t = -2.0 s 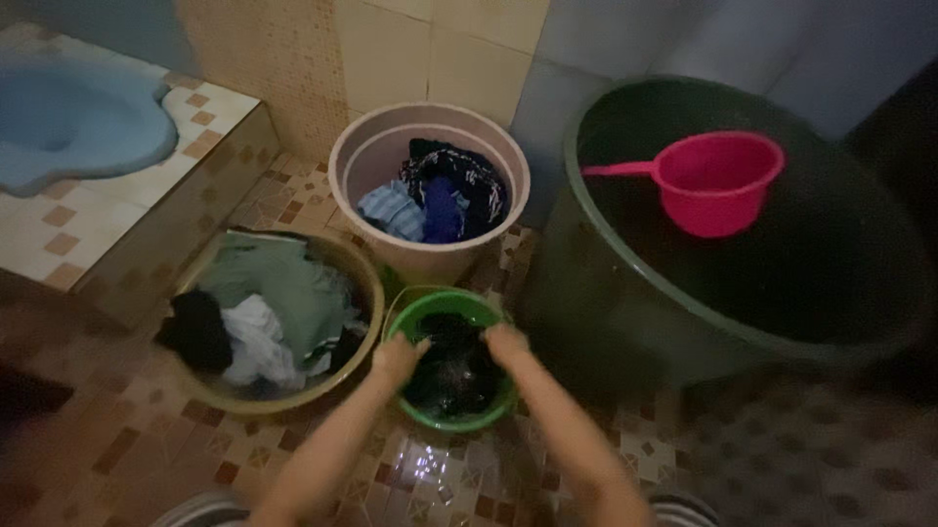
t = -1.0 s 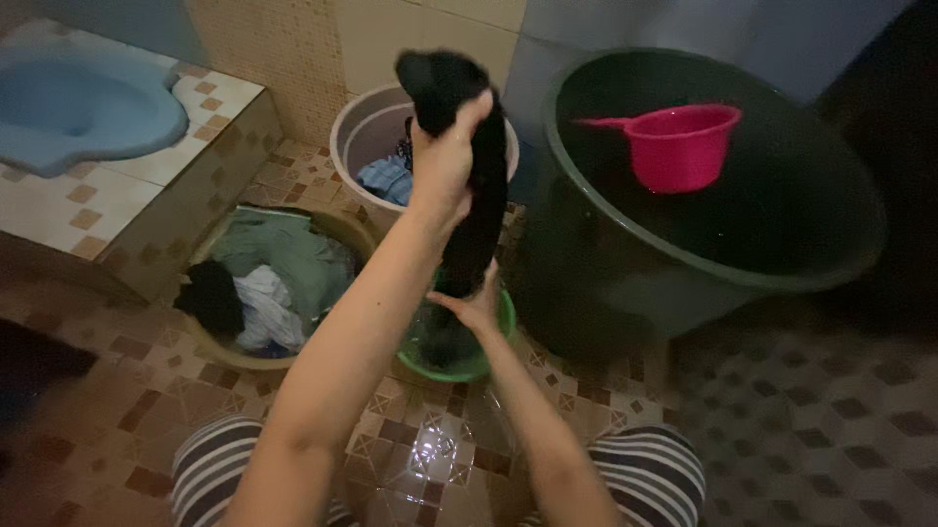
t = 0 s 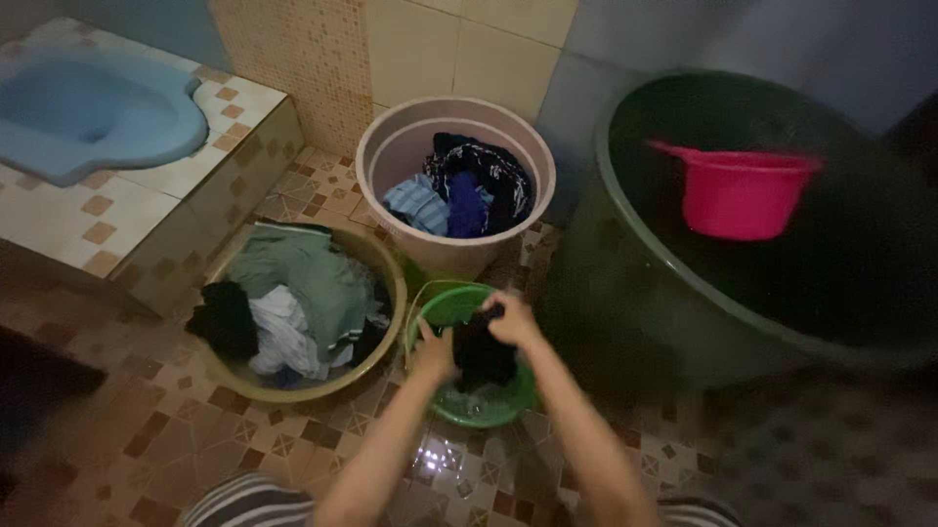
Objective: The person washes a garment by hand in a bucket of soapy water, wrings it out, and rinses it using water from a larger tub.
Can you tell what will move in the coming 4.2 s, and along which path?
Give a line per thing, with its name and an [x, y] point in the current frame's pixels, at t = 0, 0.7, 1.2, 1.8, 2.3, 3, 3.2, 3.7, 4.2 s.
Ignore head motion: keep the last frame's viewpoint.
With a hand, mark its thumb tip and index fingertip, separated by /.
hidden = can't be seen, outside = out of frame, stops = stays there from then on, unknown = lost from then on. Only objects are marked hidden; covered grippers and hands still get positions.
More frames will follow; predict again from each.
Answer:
black garment: [481, 351] [468, 363] [495, 315] [480, 339] [471, 356] [477, 341] [483, 305] [501, 291] [475, 350]
left hand: [461, 368]/[447, 327] [471, 400]/[464, 356] [513, 338]/[490, 302] [482, 373]/[433, 316] [471, 385]/[468, 347] [485, 356]/[463, 312] [498, 337]/[471, 294] [490, 366]/[466, 315] [473, 396]/[459, 337]
right hand: [493, 320]/[488, 307] [474, 356]/[477, 337] [508, 286]/[497, 266] [497, 312]/[485, 298] [480, 371]/[475, 337] [478, 327]/[466, 310] [484, 281]/[474, 263] [516, 220]/[510, 195] [485, 346]/[481, 319]

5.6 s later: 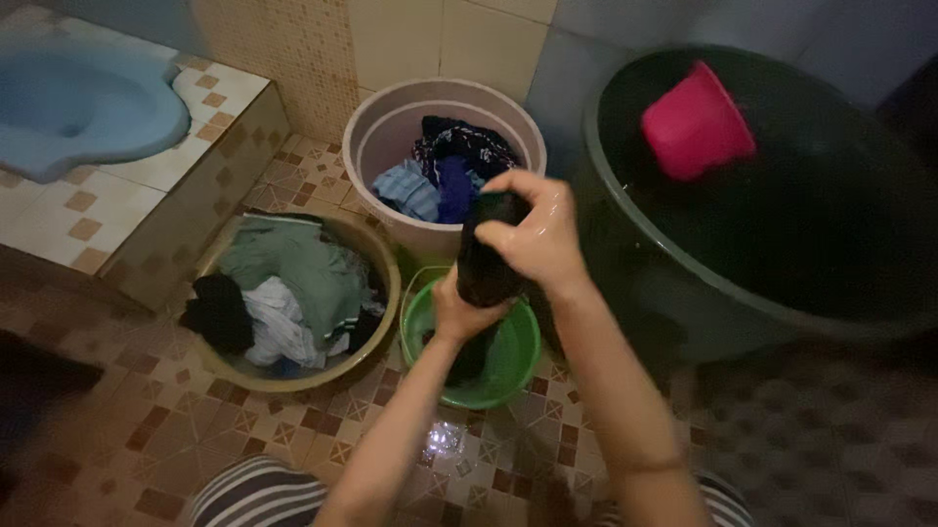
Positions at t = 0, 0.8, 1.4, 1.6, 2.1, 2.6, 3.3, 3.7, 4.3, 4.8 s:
black garment: [481, 275] [467, 344] [467, 354] [470, 327] [472, 285] [482, 297] [466, 319] [480, 336] [466, 303] [448, 261]
left hand: [510, 299]/[476, 262] [466, 371]/[437, 319] [479, 379]/[461, 333] [495, 358]/[456, 289] [455, 293]/[436, 281] [495, 311]/[495, 266] [474, 309]/[464, 280] [489, 304]/[502, 308] [488, 304]/[463, 294] [471, 282]/[441, 256]
right hand: [483, 225]/[489, 197] [470, 341]/[471, 320] [468, 348]/[475, 337] [457, 300]/[461, 287] [533, 248]/[526, 232] [484, 320]/[478, 275] [466, 252]/[472, 249] [511, 263]/[488, 240] [448, 284]/[468, 248] [430, 302]/[473, 242]

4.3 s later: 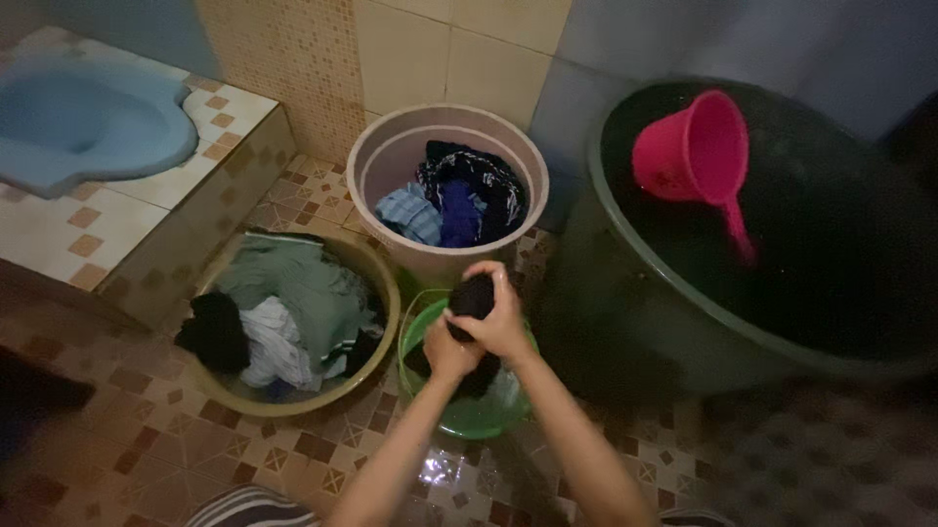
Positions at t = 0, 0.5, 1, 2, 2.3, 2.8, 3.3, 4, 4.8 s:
black garment: [469, 329] [452, 287] [471, 285] [482, 271] [453, 281] [461, 200] [479, 220] stops
small green bucket: [471, 369] [471, 369] [471, 369] [471, 369] [471, 369] [471, 369] [471, 369] [482, 385] [486, 417]
left hand: [490, 333]/[466, 322] [475, 311]/[445, 282] [486, 307]/[487, 290] [500, 346]/[496, 328] [489, 333]/[477, 312] [468, 339]/[439, 316] [425, 377]/[409, 349] [431, 408]/[418, 392] [464, 459]/[455, 439]
right hand: [451, 313]/[472, 277] [433, 330]/[478, 271] [453, 338]/[474, 295] [474, 311]/[484, 280] [453, 323]/[470, 284] [477, 247]/[496, 198] [496, 249]/[515, 231] [546, 365]/[552, 365] [523, 379]/[518, 369]

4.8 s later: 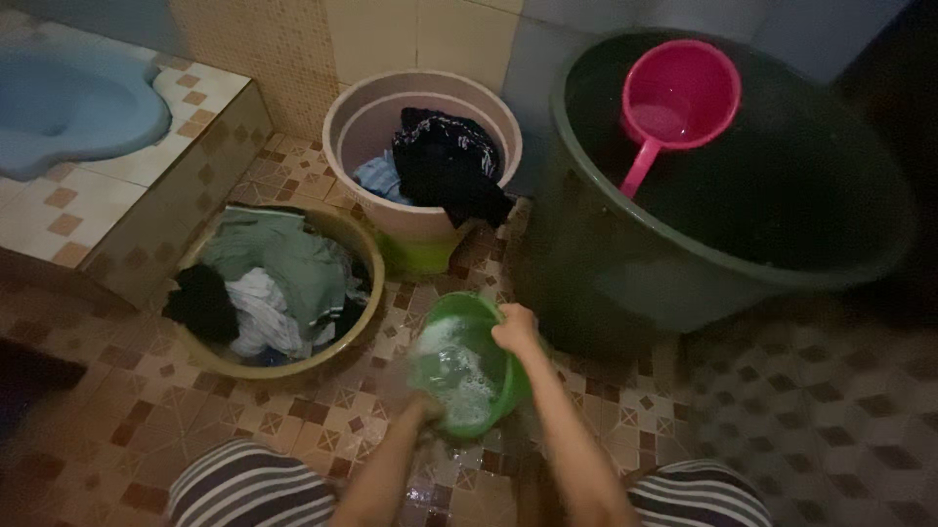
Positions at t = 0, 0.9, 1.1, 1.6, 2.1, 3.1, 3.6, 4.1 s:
small green bucket: [467, 365] [480, 324] [452, 330] [457, 331] [473, 334] [473, 333] [452, 327] [456, 333]
pink water dipper: [679, 98] [679, 98] [679, 98] [679, 98] [679, 98] [641, 126] [612, 102] [476, 271]
left hand: [450, 408]/[440, 392] [467, 367]/[456, 354] [452, 358]/[437, 346] [405, 363]/[384, 358] [419, 335]/[393, 333] [479, 407]/[477, 380] [486, 396]/[470, 376] [418, 292]/[420, 294]
right hand: [500, 327]/[496, 319] [439, 341]/[432, 332] [420, 360]/[413, 354] [514, 305]/[513, 293] [496, 244]/[504, 248] [642, 176]/[654, 169] [665, 126]/[663, 135] [511, 295]/[515, 303]

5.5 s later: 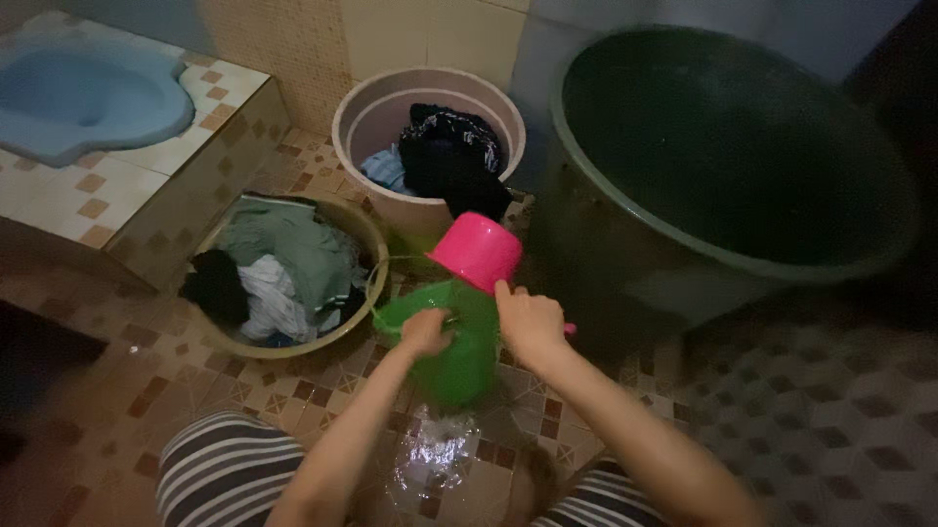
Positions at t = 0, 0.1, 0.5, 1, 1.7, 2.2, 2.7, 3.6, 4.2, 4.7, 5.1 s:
small green bucket: [443, 341] [447, 350] [495, 345] [454, 308] [457, 300] [455, 306] stops
pink water dipper: [476, 250] [476, 246] [469, 244] [488, 160] [647, 151] [627, 89] [485, 199] [479, 273] [468, 180] [659, 146] [639, 135]
left hand: [448, 337]/[452, 319] [450, 335]/[446, 312] [453, 315]/[450, 309] [476, 331]/[467, 310] [462, 364]/[477, 353] [459, 366]/[472, 352] [472, 372]/[453, 353] [451, 303]/[437, 302] [461, 268]/[456, 274] [483, 277]/[487, 284] [481, 266]/[478, 269]
right hand: [512, 314]/[510, 294] [512, 308]/[510, 288] [509, 301]/[506, 283] [528, 248]/[530, 228] [663, 183]/[655, 188] [687, 114]/[683, 120] [537, 226]/[545, 243] [499, 311]/[508, 301] [520, 250]/[515, 239] [646, 191]/[654, 184] [669, 155]/[660, 158]

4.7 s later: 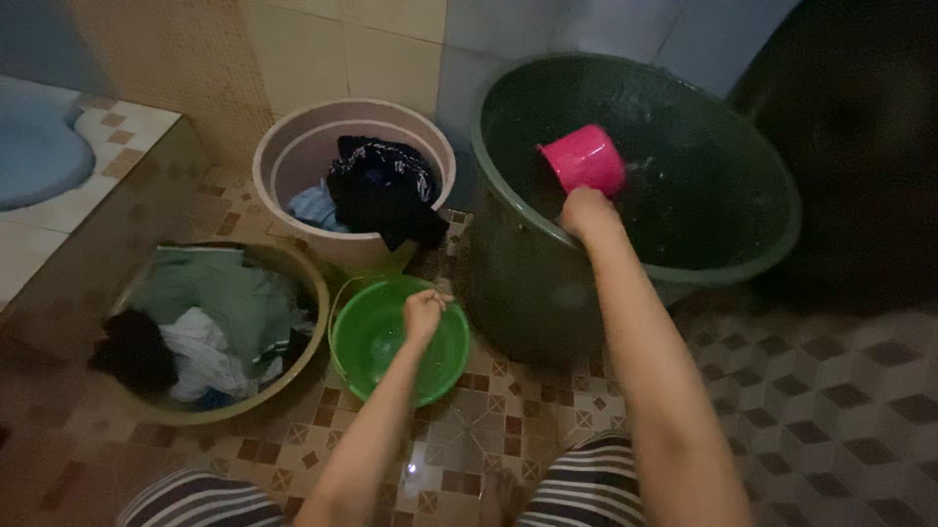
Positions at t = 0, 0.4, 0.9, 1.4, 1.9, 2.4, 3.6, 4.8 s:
pink water dipper: [583, 161] [560, 154] [480, 139] [420, 304] [428, 312] [400, 282] [567, 143] [436, 303]
left hand: [435, 300]/[440, 308] [431, 290]/[428, 293] [402, 295]/[402, 301] [386, 316]/[386, 317] [408, 326]/[393, 329] [401, 286]/[415, 281] [445, 281]/[452, 289] [398, 321]/[406, 326]
right hand: [577, 204]/[584, 196] [590, 171]/[582, 175] [543, 173]/[546, 184] [448, 316]/[458, 325] [449, 346]/[457, 333] [458, 330]/[447, 313] [612, 159]/[608, 166] [457, 322]/[466, 319]

